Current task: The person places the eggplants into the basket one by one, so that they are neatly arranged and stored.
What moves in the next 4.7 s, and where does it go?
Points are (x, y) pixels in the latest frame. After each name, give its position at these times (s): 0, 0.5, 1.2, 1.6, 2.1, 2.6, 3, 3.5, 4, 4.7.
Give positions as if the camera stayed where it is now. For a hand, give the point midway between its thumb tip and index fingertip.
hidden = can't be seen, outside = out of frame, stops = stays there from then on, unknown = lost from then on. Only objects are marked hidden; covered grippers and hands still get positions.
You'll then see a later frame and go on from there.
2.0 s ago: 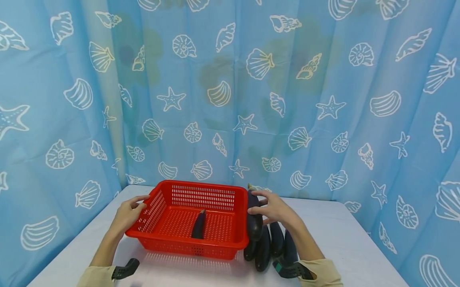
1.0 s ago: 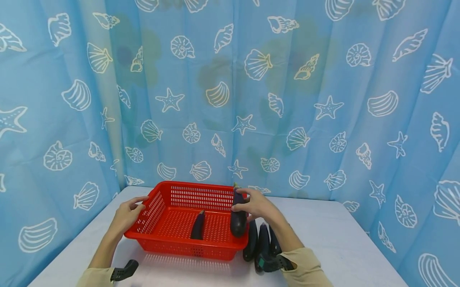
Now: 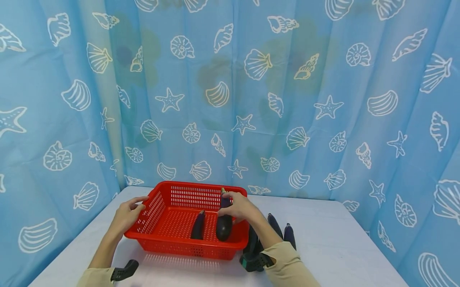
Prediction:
purple eggplant with green stem: (225, 218) (218, 221) (216, 225) stops
right hand: (225, 203) (218, 207) (215, 213) (216, 215) (214, 217) (214, 218) (214, 219) (216, 215) (220, 208) (231, 199)

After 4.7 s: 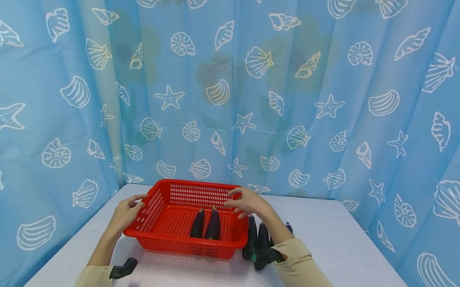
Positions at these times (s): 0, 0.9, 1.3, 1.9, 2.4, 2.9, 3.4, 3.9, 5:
right hand: (231, 198) (251, 201) (258, 206) (267, 212) (275, 215) (280, 219) (285, 222) (286, 228) (287, 234)

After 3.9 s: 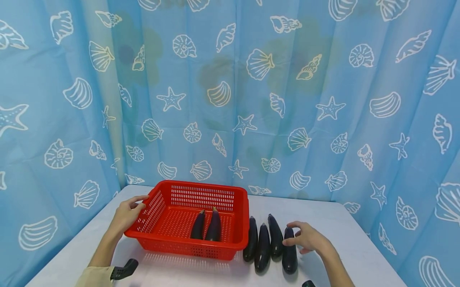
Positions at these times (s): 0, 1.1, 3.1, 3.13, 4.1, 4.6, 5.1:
dark purple eggplant: (290, 250) (292, 251) (294, 252) (294, 252) (294, 249) (294, 246) (293, 241)

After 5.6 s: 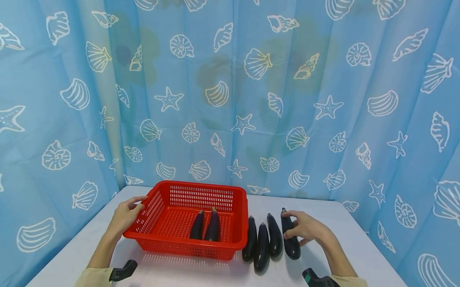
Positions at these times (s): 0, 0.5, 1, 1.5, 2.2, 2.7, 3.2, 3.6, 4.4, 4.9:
dark purple eggplant: (290, 234) (285, 230) (278, 223) (271, 220) (262, 216) (255, 214) (248, 212) (244, 210) (233, 212) (226, 217)
right hand: (285, 221) (280, 217) (273, 211) (267, 208) (259, 205) (252, 203) (245, 201) (241, 201) (230, 202) (224, 206)

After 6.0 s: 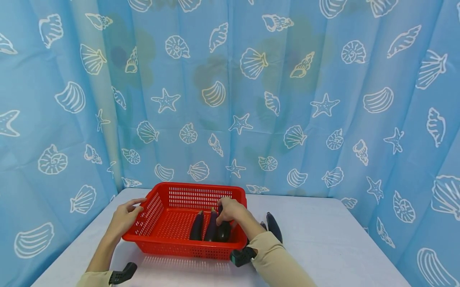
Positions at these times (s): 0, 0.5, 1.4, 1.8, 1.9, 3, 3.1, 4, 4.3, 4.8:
right hand: (221, 212) (222, 216) (224, 222) (225, 222) (226, 221) (235, 204) (238, 203) (258, 209) (264, 212) (269, 217)

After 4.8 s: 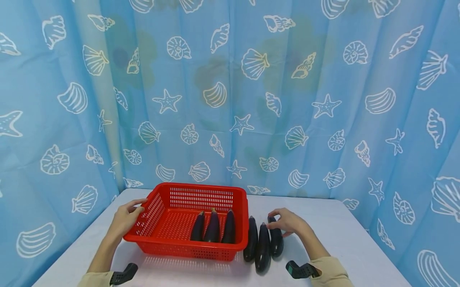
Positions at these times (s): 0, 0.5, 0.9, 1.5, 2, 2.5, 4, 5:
dark purple eggplant: (276, 237) (276, 237) (276, 236) (277, 236) (277, 237) (277, 236) (280, 228) (276, 218)
right hand: (270, 218) (271, 224) (272, 224) (273, 225) (273, 224) (274, 224) (277, 217) (273, 207)

